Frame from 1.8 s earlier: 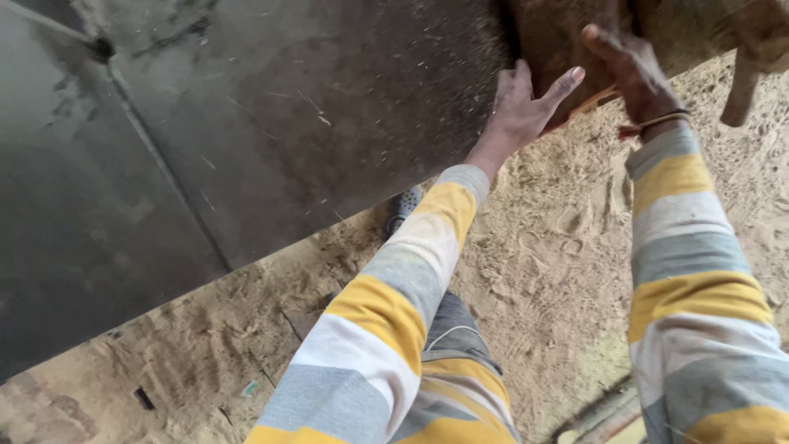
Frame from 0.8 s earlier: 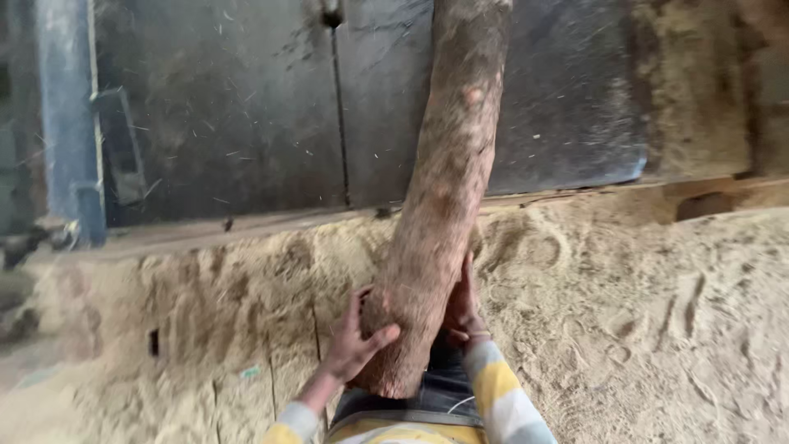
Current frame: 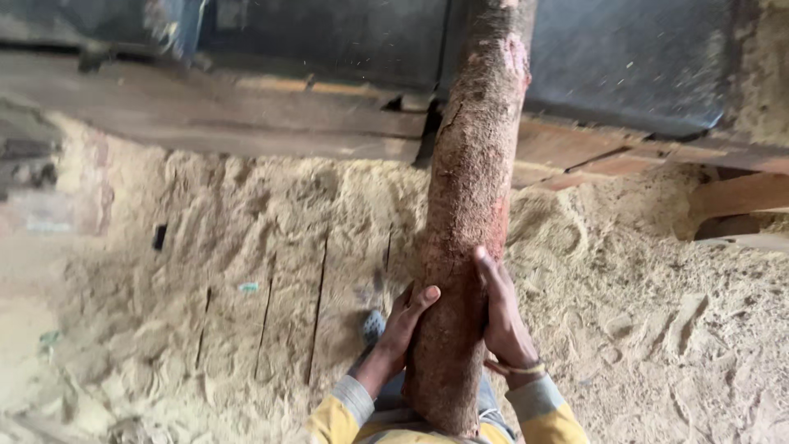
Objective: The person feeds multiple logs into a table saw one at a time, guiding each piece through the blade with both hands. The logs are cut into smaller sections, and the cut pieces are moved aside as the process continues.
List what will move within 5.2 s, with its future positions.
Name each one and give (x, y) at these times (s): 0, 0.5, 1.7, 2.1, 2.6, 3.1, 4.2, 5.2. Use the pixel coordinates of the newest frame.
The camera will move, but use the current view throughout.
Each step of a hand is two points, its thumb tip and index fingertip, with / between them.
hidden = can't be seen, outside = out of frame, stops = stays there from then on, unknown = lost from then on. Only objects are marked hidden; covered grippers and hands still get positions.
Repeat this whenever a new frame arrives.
thick round bark-covered log: (475, 197) (441, 243) (450, 179) (454, 155) (471, 120) (475, 65) (478, 46) (481, 9)
left hand: (433, 294)/(434, 277) (420, 305)/(427, 287) (424, 273)/(424, 254) (430, 235)/(439, 229) (445, 187)/(447, 187) (455, 127)/(452, 135) (462, 69)/(448, 59) (454, 66)/(436, 48)
right hand: (483, 252)/(466, 243) (454, 272)/(452, 259) (434, 268)/(475, 229) (443, 229)/(485, 194) (482, 169)/(492, 154) (496, 110)/(501, 96) (499, 82)/(510, 65) (506, 66)/(511, 50)

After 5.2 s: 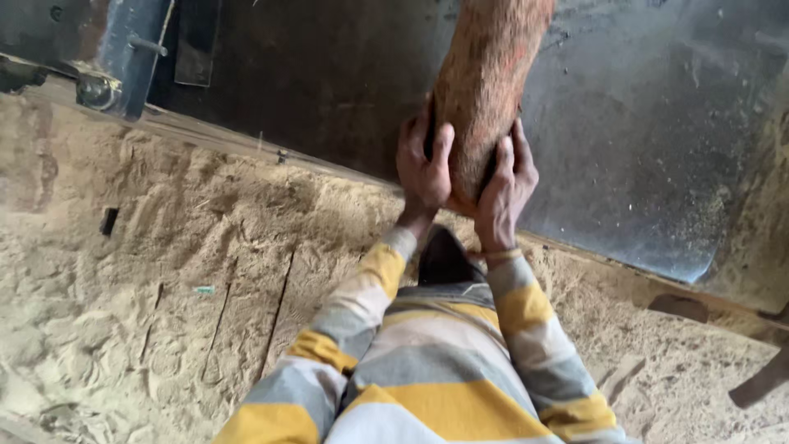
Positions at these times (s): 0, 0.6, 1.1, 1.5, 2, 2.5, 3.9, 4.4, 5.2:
thick round bark-covered log: (489, 74) (496, 37) (501, 32) (500, 24) outside outside hidden hidden hidden
split log with red marks: hidden hidden hidden hidden hidden hidden (504, 187) (357, 256) (345, 230)
left hand: (447, 132)/(428, 101) (458, 34)/(449, 7) (443, 38)/(458, 24) (443, 109)/(443, 79) (441, 131)/(438, 98) (431, 137)/(433, 102) (484, 309)/(480, 287) (325, 406)/(314, 381) (355, 413)/(299, 334)
right hand: (507, 142)/(515, 120) (538, 55)/(531, 38) (565, 27)/(549, 16) (577, 2)/outside outside (599, 45)/(570, 46) (480, 220)/(543, 166) (307, 340)/(377, 285) (301, 333)/(349, 281)

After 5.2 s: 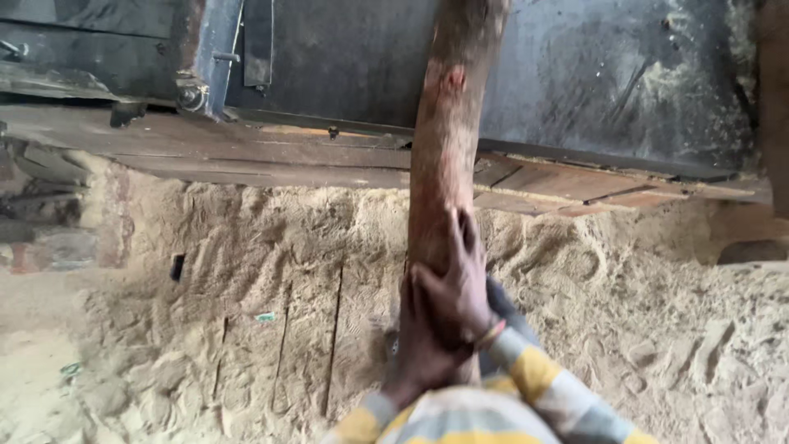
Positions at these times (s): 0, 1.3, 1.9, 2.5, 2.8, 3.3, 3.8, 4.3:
split log with red marks: (446, 166) (458, 51) (490, 163) (518, 88) (530, 47) (526, 4) outside (512, 39)
left hand: (479, 340)/(414, 271) (480, 124)/(425, 66) (517, 327)/(489, 256) (525, 240)/(505, 181) (523, 201)/(515, 138) (509, 126)/(512, 63) (546, 128)/(527, 58) (518, 194)/(473, 134)
right hand: (413, 274)/(456, 213) (495, 166)/(478, 176) (547, 298)/(523, 293) (522, 248)/(567, 183) (527, 185)/(575, 125) (526, 106)/(576, 41) (537, 75)/(584, 17) (493, 132)/(548, 82)

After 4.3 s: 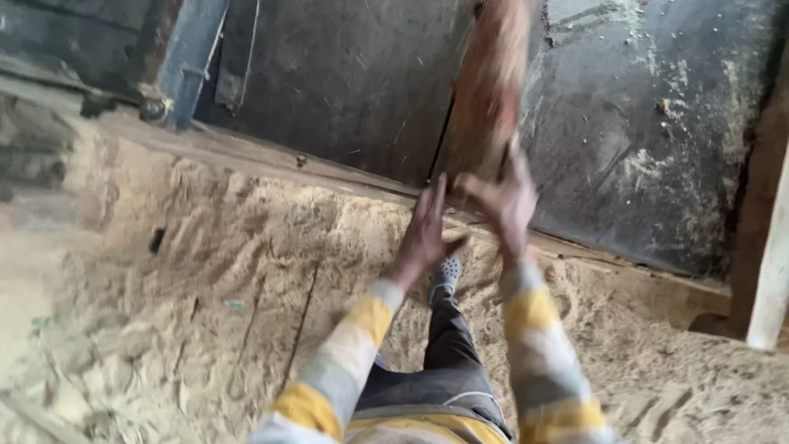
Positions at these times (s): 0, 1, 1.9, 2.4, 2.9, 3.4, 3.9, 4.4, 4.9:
split log with red marks: (489, 86) (471, 72) (486, 39) (510, 16) outside (486, 96) (431, 172) (457, 107) (475, 62)
left hand: (474, 239)/(438, 173) (432, 167)/(427, 121) (456, 77)/(450, 36) (434, 76)/(432, 36) (418, 97)/(419, 54) (449, 233)/(428, 162) (380, 353)/(366, 301) (433, 237)/(417, 195) (457, 145)/(448, 109)
right hand: (457, 176)/(520, 135) (495, 131)/(497, 111) (524, 31)/(527, 18) unknown

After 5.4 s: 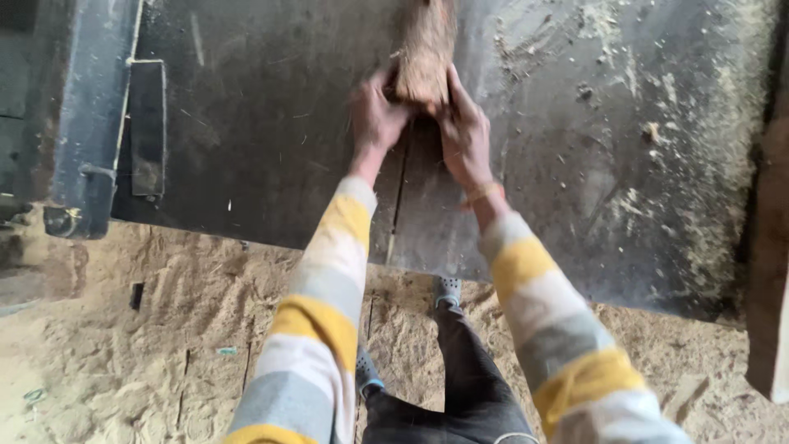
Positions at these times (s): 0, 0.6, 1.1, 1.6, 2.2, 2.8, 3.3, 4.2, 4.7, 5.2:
split log with red marks: (428, 47) (385, 15) hidden hidden hidden hidden hidden hidden hidden hidden
half log slab with knotty bark: (771, 241) (771, 241) (654, 215) (418, 343) (346, 356) (400, 167) (426, 66) (333, 184) (349, 72) (379, 124)
left hand: (426, 97)/(402, 59) (554, 246)/(551, 238) (573, 301)/(558, 268) outside/(350, 410) outside/(345, 394) (451, 292)/(383, 224) (468, 163)/(393, 88) (370, 282)/(313, 221) (388, 117)/(328, 49) (399, 190)/(344, 131)
right hand: (433, 100)/(455, 61) (693, 215)/outside (578, 239)/(578, 229) (437, 385)/(418, 359) (401, 368)/(432, 330) (412, 200)/(469, 153) (429, 55)/outside (346, 193)/(407, 155) (427, 187)/(445, 160) (423, 223)/(438, 191)

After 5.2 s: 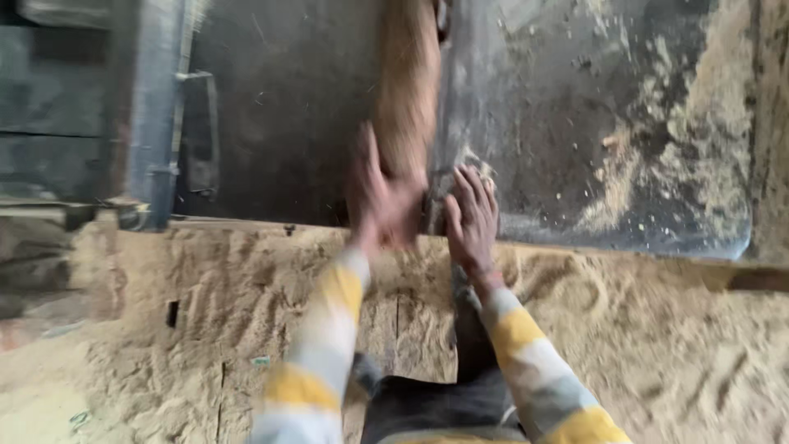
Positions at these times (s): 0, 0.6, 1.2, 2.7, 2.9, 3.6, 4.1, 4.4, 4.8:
half log slab with knotty bark: (407, 99) (431, 159) (444, 74) (420, 171) (419, 181) (419, 85) (413, 25) (401, 6) outside
left hand: (423, 176)/(368, 127) (469, 252)/(412, 205) (461, 114)/(410, 72) (430, 322)/(403, 277) (418, 320)/(393, 278) (437, 203)/(399, 160) (426, 87)/(384, 60) (403, 52)/(372, 43) (552, 171)/(545, 161)
right hand: (449, 201)/(459, 171) (468, 256)/(470, 224) (508, 110)/(488, 93) (406, 273)/(448, 230) (401, 267)/(444, 227) (429, 149)/(447, 114) (448, 170)/(462, 139) (437, 154)/(446, 122) outside

